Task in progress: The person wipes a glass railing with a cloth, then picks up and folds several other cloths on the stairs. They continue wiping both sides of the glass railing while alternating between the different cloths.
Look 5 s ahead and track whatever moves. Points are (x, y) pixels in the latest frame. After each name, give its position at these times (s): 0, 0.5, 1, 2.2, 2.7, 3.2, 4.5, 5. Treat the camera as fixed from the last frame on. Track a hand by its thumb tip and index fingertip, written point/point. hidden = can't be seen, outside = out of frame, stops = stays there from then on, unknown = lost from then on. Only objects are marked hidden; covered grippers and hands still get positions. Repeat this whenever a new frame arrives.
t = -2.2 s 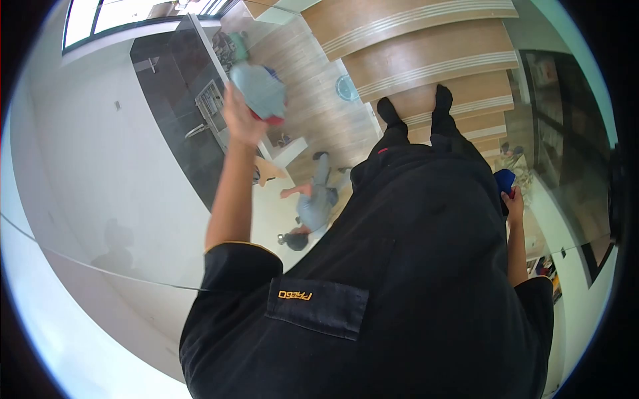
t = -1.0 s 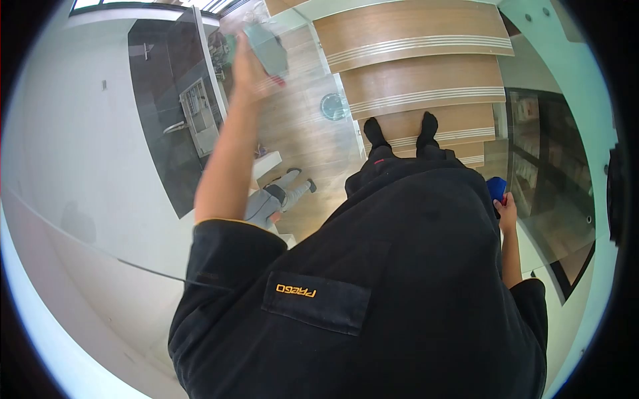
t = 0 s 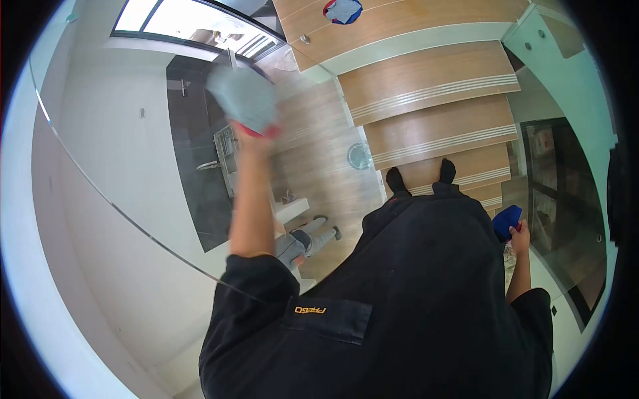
gray, blue and red cloth pad: (245, 98) (348, 222) (142, 107) (233, 103) (326, 190) (298, 155) hidden (177, 54)
left hand: (237, 113)/(251, 97) (340, 212)/(346, 207) (131, 82)/(146, 37) (242, 135)/(262, 116) (303, 193)/(322, 187) (313, 138)/(307, 132) (297, 144)/(308, 144) (174, 41)/(185, 29)
right hand: (513, 228)/(519, 226) (520, 215)/(526, 214) (513, 224)/(518, 223) (513, 215)/(518, 215) (509, 221)/(515, 219) (509, 220)/(515, 218) (501, 233)/(508, 232) (503, 235)/(511, 234)

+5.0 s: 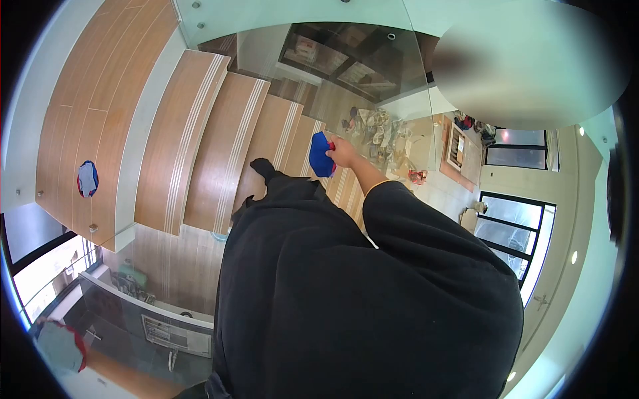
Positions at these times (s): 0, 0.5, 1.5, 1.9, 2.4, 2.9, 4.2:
gray, blue and red cloth pad: (62, 345) (127, 339) (249, 302) (72, 359) (260, 297) (119, 294) (252, 313)
purple, blue and red cloth pad: (321, 155) (327, 158) (307, 149) (332, 156) (310, 139) (336, 144) (271, 135)
left hand: (53, 339)/(48, 329) (165, 293)/(165, 277) (234, 304)/(238, 291) unknown
right hand: (328, 155)/(333, 145) (334, 159)/(337, 148) (315, 143)/(318, 136) (338, 155)/(340, 149) (318, 132)/(322, 125) (342, 140)/(344, 133) (276, 126)/(275, 120)

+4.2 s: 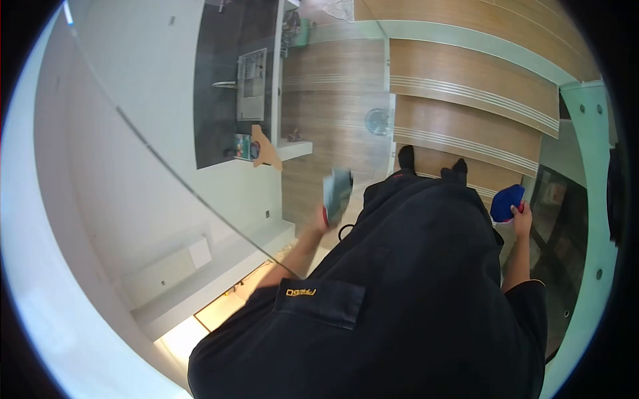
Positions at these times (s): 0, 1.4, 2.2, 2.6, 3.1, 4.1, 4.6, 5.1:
gray, blue and red cloth pad: (337, 196) (176, 139) (118, 64) (123, 64) (119, 64) (118, 90) (120, 84) (118, 115)
purple, blue and red cloth pad: (507, 202) (482, 170) (270, 63) outside outside outside outside outside
left hand: (318, 187)/(331, 180) (208, 132)/(192, 128) (140, 60)/(129, 50) (144, 70)/(131, 65) (142, 66)/(128, 65) (131, 95)/(111, 103) (141, 85)/(122, 92) (138, 115)/(115, 126)
right hand: (515, 208)/(520, 207) (489, 172)/(495, 167) (258, 117)/(247, 56) outside (250, 24)/outside outside outside outside

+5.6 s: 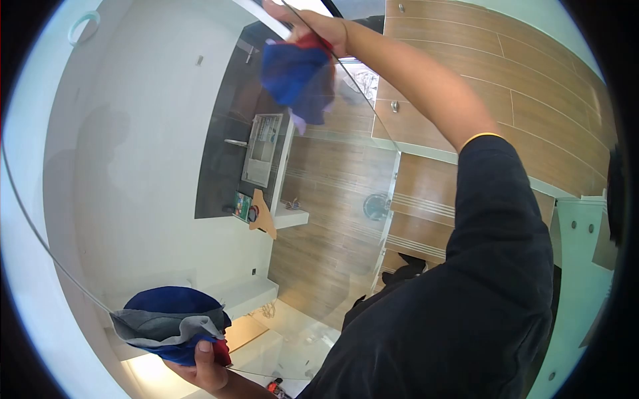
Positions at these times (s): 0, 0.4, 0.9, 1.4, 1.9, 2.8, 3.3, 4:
gray, blue and red cloth pad: (172, 324) (175, 326) (172, 325) (165, 318) (181, 326) (191, 323) (208, 327) (236, 326)
purple, blue and red cloth pad: (299, 78) (323, 93) (368, 42) (348, 136) (343, 249) outside hidden (315, 83)
left hand: (197, 341)/(159, 317) (198, 341)/(159, 315) (198, 340)/(161, 318) (191, 335)/(160, 314) (203, 342)/(173, 311) (212, 344)/(187, 314) (224, 350)/(217, 326) (232, 351)/(220, 340)
right hand: (276, 6)/(275, 58) (303, 37)/(311, 75) (384, 26)/(345, 29) (353, 147)/(338, 126) (359, 251)/(336, 236) outside unknown

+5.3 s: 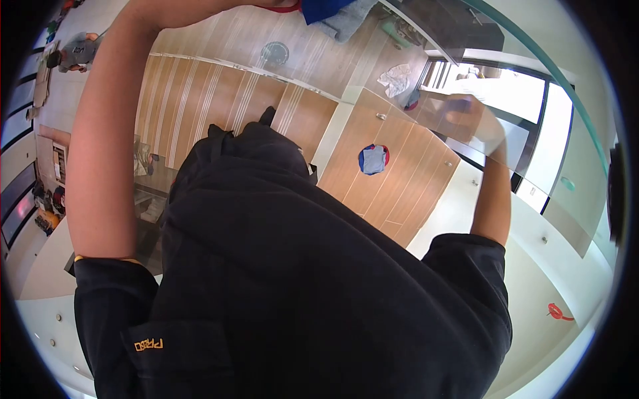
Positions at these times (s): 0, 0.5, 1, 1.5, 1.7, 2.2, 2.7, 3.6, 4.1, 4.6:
gray, blue and red cloth pad: (332, 14) (333, 15) outside (148, 13) (135, 19) (131, 21) (123, 24) (162, 5) outside outside
purple, blue and red cloth pad: (458, 106) (449, 102) (517, 201) (406, 237) (433, 239) (528, 151) (424, 50) (372, 76) (359, 83) (368, 104)
left hand: (279, 2)/outside (282, 3)/outside (209, 2)/outside (138, 28)/(151, 10) (128, 31)/(134, 19) (125, 34)/(129, 23) (123, 33)/(123, 27) (150, 18)/(169, 2) outside unknown
right hand: (443, 117)/(441, 100) (440, 113)/(436, 99) (535, 216)/(532, 204) (418, 261)/(432, 236) (443, 275)/(456, 238) (550, 163)/(550, 157) (418, 49)/(478, 73) (559, 133)/(576, 173) (347, 73)/(380, 90) (358, 96)/(369, 107)

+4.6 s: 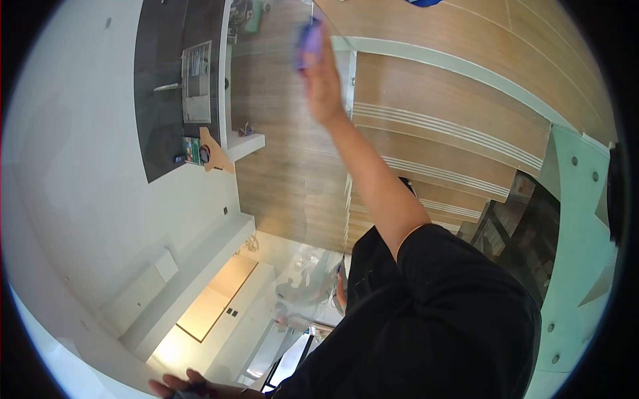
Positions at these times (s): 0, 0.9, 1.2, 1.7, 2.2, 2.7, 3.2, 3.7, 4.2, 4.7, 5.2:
gray, blue and red cloth pad: (190, 392) hidden hidden hidden (303, 260) (207, 382) (309, 282) (160, 386) (302, 304) (216, 339) (283, 299)
purple, blue and red cloth pad: (309, 44) (334, 50) (350, 64) (249, 316) (339, 162) (235, 355) (335, 193) (225, 379) hidden (256, 351) (267, 341)
left hand: (171, 367)/(141, 361) (181, 340)/(163, 334) (190, 331)/(171, 327) (231, 314)/(211, 306) (299, 269)/(300, 254) (200, 335)/(192, 296) (303, 283)/(311, 278) (178, 385)/(155, 358) (269, 280)/(278, 262) (226, 346)/(231, 331) (274, 297)/(282, 285)
right hand: (303, 72)/(317, 37) (334, 56)/(341, 40) (352, 61)/(346, 56) (265, 344)/(248, 340) (339, 164)/(338, 153) (240, 359)/(233, 361) (335, 187)/(334, 179) (231, 365)/(230, 382) unknown

